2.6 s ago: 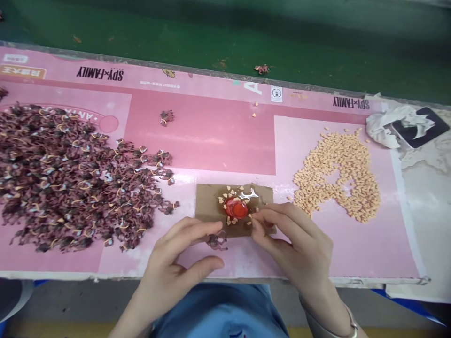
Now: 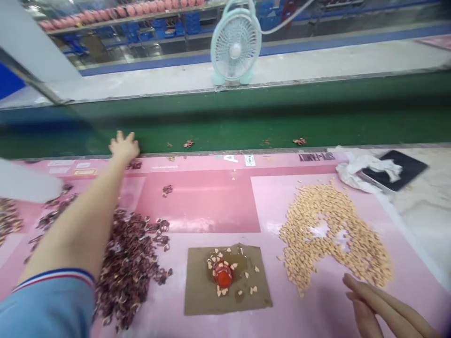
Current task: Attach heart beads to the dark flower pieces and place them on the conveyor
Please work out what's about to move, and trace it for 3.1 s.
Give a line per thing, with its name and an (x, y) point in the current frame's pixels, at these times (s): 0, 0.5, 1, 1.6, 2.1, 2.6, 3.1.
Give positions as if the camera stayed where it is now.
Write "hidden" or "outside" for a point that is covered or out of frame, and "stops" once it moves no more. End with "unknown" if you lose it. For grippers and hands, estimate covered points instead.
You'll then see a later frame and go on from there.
dark purple flower piece: hidden hidden (156, 265) (198, 336) (193, 327) (188, 319) (187, 324)
small beige heart bead: hidden hidden hidden outside (212, 334) (228, 282) (227, 298)

